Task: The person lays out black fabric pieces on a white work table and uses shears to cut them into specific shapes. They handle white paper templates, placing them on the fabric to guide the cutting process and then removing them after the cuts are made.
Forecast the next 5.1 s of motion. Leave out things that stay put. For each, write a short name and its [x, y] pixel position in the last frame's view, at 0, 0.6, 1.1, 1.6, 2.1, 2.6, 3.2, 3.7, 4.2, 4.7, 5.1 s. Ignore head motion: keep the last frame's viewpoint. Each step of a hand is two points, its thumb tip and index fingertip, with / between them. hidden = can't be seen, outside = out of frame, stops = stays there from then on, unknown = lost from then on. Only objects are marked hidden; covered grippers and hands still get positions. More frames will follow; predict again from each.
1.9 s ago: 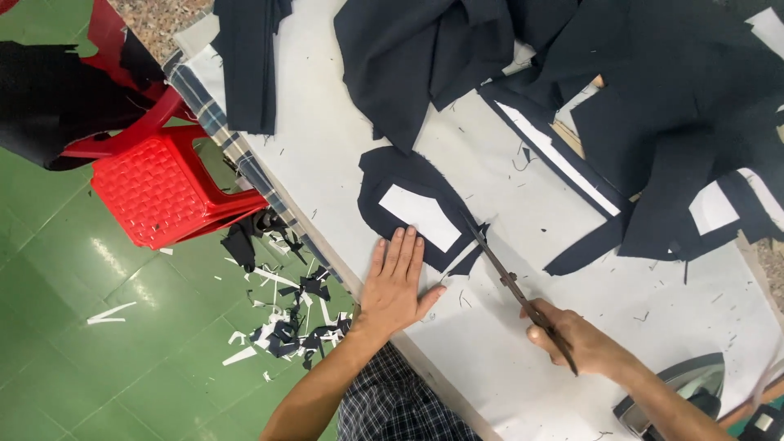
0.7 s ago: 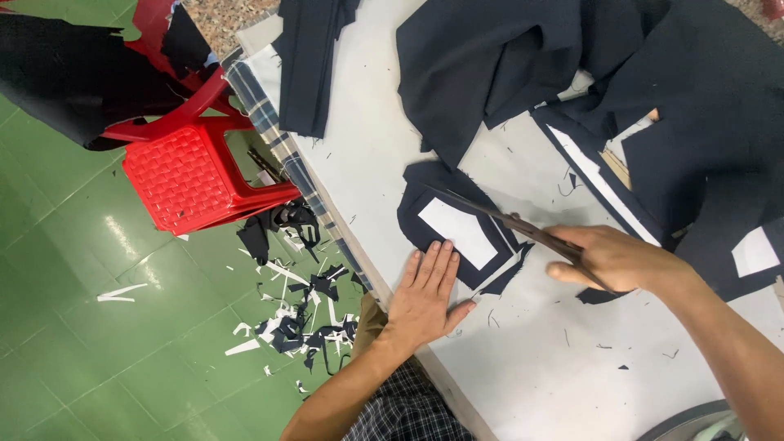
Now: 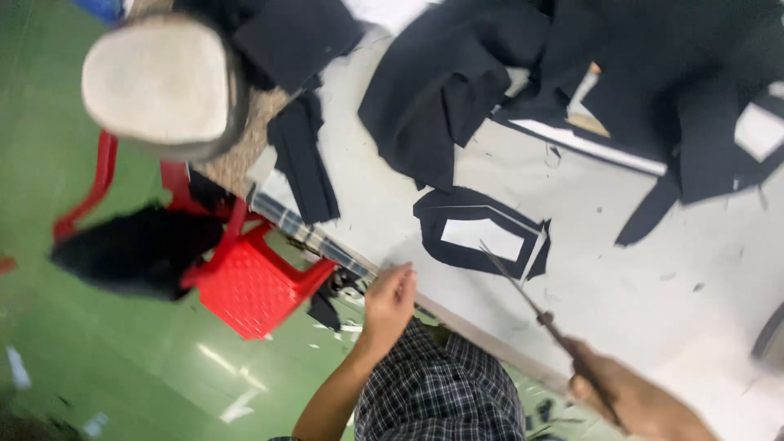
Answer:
large metal shears: [546, 321] [419, 294] [425, 313] [438, 328] [443, 339] [516, 385] [561, 358] [554, 341] [547, 340] [539, 337] [534, 329]
black fabric piece with white template: [481, 236] [478, 236] [479, 239] [483, 242] [484, 249] [484, 249] [484, 249] [473, 261] stops
left hand: [414, 276]/[416, 266] [421, 227]/[421, 230] [418, 226]/[416, 227] [416, 225]/[412, 229] [382, 226]/[371, 208] [427, 242]/[424, 235] [463, 320]/[461, 308] [491, 304]/[492, 298] [487, 297]/[491, 300] stops
right hand: [576, 377]/[556, 344] [413, 336]/[393, 320] [414, 357]/[400, 346] [429, 393]/[412, 366] [429, 386]/[417, 372] [503, 434]/[489, 421] [598, 405]/[583, 401] [595, 378]/[574, 374] [589, 378]/[566, 367] [579, 374]/[560, 364] [570, 370]/[568, 363]

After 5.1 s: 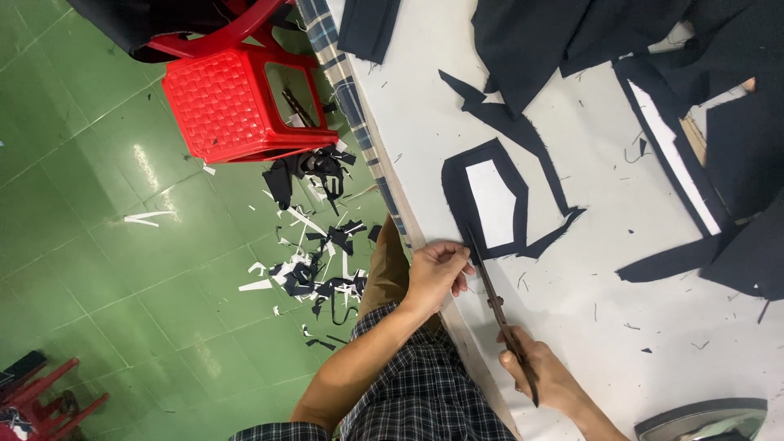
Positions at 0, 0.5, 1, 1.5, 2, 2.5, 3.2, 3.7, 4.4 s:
large metal shears: [495, 303] [488, 274] [478, 243] [590, 273] [595, 277] [595, 311] [679, 352] [658, 358] [658, 358]
black fabric piece with white template: [490, 202] [490, 202] [489, 203] [489, 201] [477, 138] outside outside stops
large crumpled black fabric: [539, 43] [539, 43] [539, 43] [539, 43] [539, 43] [539, 43] [578, 90] [555, 93] outside
narrow curved black fabric trimming: hidden hidden [448, 213] [401, 194] stops
left hand: [468, 250]/[469, 256] [467, 251]/[469, 259] [452, 259]/[455, 257] [481, 185]/[455, 144] [465, 130]/[474, 111] outside [518, 140]/[565, 114] [470, 188]/[505, 164] [439, 101]/[443, 52]
right hand: [501, 354]/[497, 348] [497, 324]/[489, 324] [490, 286]/[486, 301] [562, 314]/[579, 307] [551, 298]/[584, 309] [558, 322]/[576, 334] [612, 336]/[661, 343] [588, 120]/[581, 141] outside

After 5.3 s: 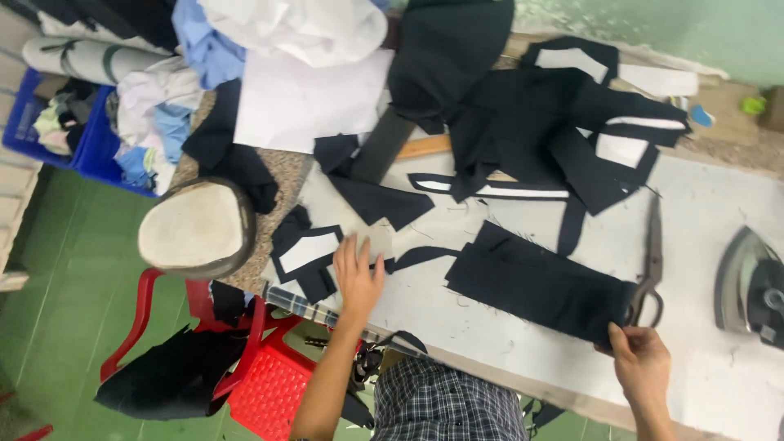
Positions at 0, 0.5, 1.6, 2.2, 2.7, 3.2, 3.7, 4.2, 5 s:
rectangular black fabric piece: [539, 284] [530, 284] [535, 279] [336, 108] [299, 190] stops
long black fabric panel: [382, 202] [408, 197] [384, 239] [375, 257] [446, 285] [521, 298] [522, 299] [604, 292] [499, 296]
thin jagged black fabric offcut: [419, 255] [419, 255] [419, 255] hidden hidden hidden hidden [468, 261] [497, 213]
left hand: [381, 253]/[368, 240] [405, 204]/[407, 209] [317, 307]/[328, 297] [374, 331]/[384, 340] [489, 357]/[496, 358] [500, 287]/[506, 262] [499, 288]/[505, 262] [478, 230]/[496, 231] [373, 280]/[392, 257]
right hand: [613, 325]/[617, 336] [512, 313]/[525, 294] [517, 301]/[541, 268] [336, 136]/[339, 129] [485, 314]/[487, 289] [594, 353]/[629, 343] [612, 362]/[625, 352] outside/[759, 369] [627, 317]/[634, 302]

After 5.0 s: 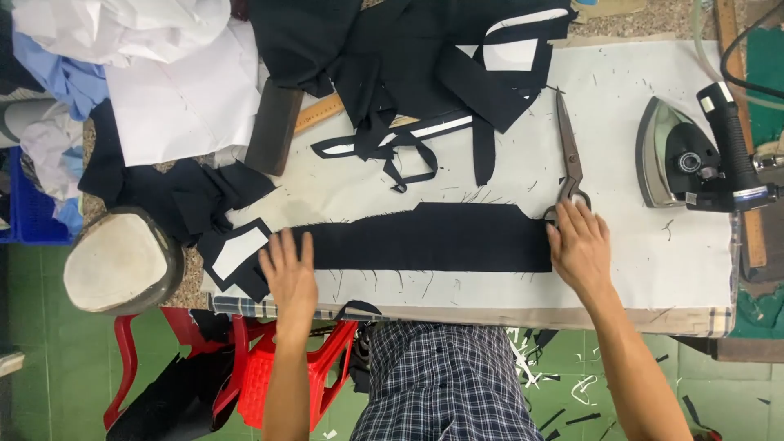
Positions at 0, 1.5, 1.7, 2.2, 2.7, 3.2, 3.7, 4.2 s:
black fabric piece with white template: hidden hidden hidden [465, 180] [450, 236] [453, 257] [424, 241] [423, 240]
long black fabric panel: [423, 240] [410, 222] [413, 221] [396, 213] [389, 214] [388, 214] [371, 207] [368, 212]
left hand: [296, 262]/[306, 235] [340, 194]/[323, 178] [368, 160]/[353, 143] [352, 220]/[340, 204] [355, 225]/[342, 211] [359, 225]/[346, 210] [373, 242]/[356, 218] [438, 278]/[435, 246]
right hand: [552, 223]/[557, 206] [457, 100]/[478, 57] [414, 116]/[414, 102] [471, 180]/[482, 183] [443, 239]/[474, 231] [464, 248]/[460, 216] [495, 247]/[506, 236] [490, 247]/[496, 250]

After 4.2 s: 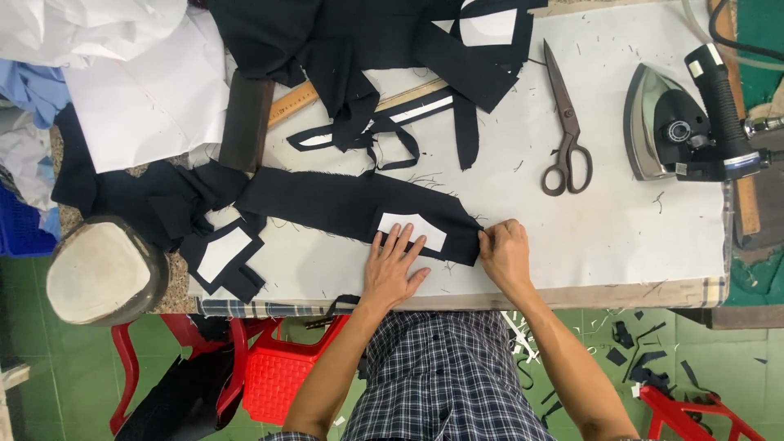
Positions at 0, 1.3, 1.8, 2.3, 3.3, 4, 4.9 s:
large metal shears: [570, 132] [498, 304] [453, 328] [450, 311] [507, 297] [512, 249] [504, 208]
black fabric piece with white template: [413, 232] [425, 227] [430, 227] [430, 228] stops
long black fabric panel: [355, 206] [359, 199] [357, 205] [355, 206] [351, 202] [333, 202] [330, 202]
left hand: [431, 269]/[426, 237] [392, 258]/[381, 221] [426, 276]/[421, 236] [425, 275]/[421, 237] [426, 273]/[422, 236] [461, 259]/[428, 236] [464, 257]/[431, 235]
right hand: [483, 235]/[489, 237] [480, 347]/[481, 353] [444, 375]/[432, 361] [437, 337]/[433, 335] [513, 335]/[507, 340] [537, 281]/[531, 279] [527, 216]/[535, 224]

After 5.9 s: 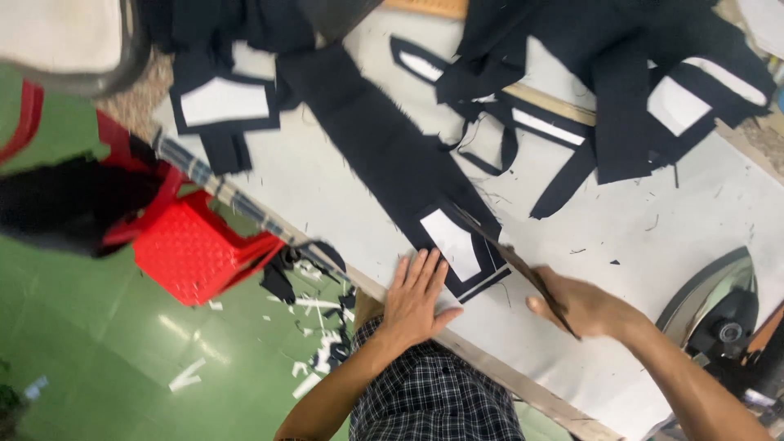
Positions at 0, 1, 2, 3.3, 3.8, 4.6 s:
large metal shears: [521, 266] [366, 248] [372, 241] [511, 288] [515, 340] [523, 361]
long black fabric panel: [382, 147] [389, 142] [386, 139] [345, 196] [325, 231] hidden
left hand: [465, 308]/[448, 260] [366, 196]/[382, 155] [368, 195]/[380, 152] [319, 237]/[305, 217] [308, 276]/[314, 273] [453, 281]/[459, 244]
right hand: [526, 302]/[531, 285] [333, 276]/[324, 258] [341, 262]/[328, 255] [512, 334]/[491, 320] [529, 396]/[514, 374] [552, 411]/[542, 412]

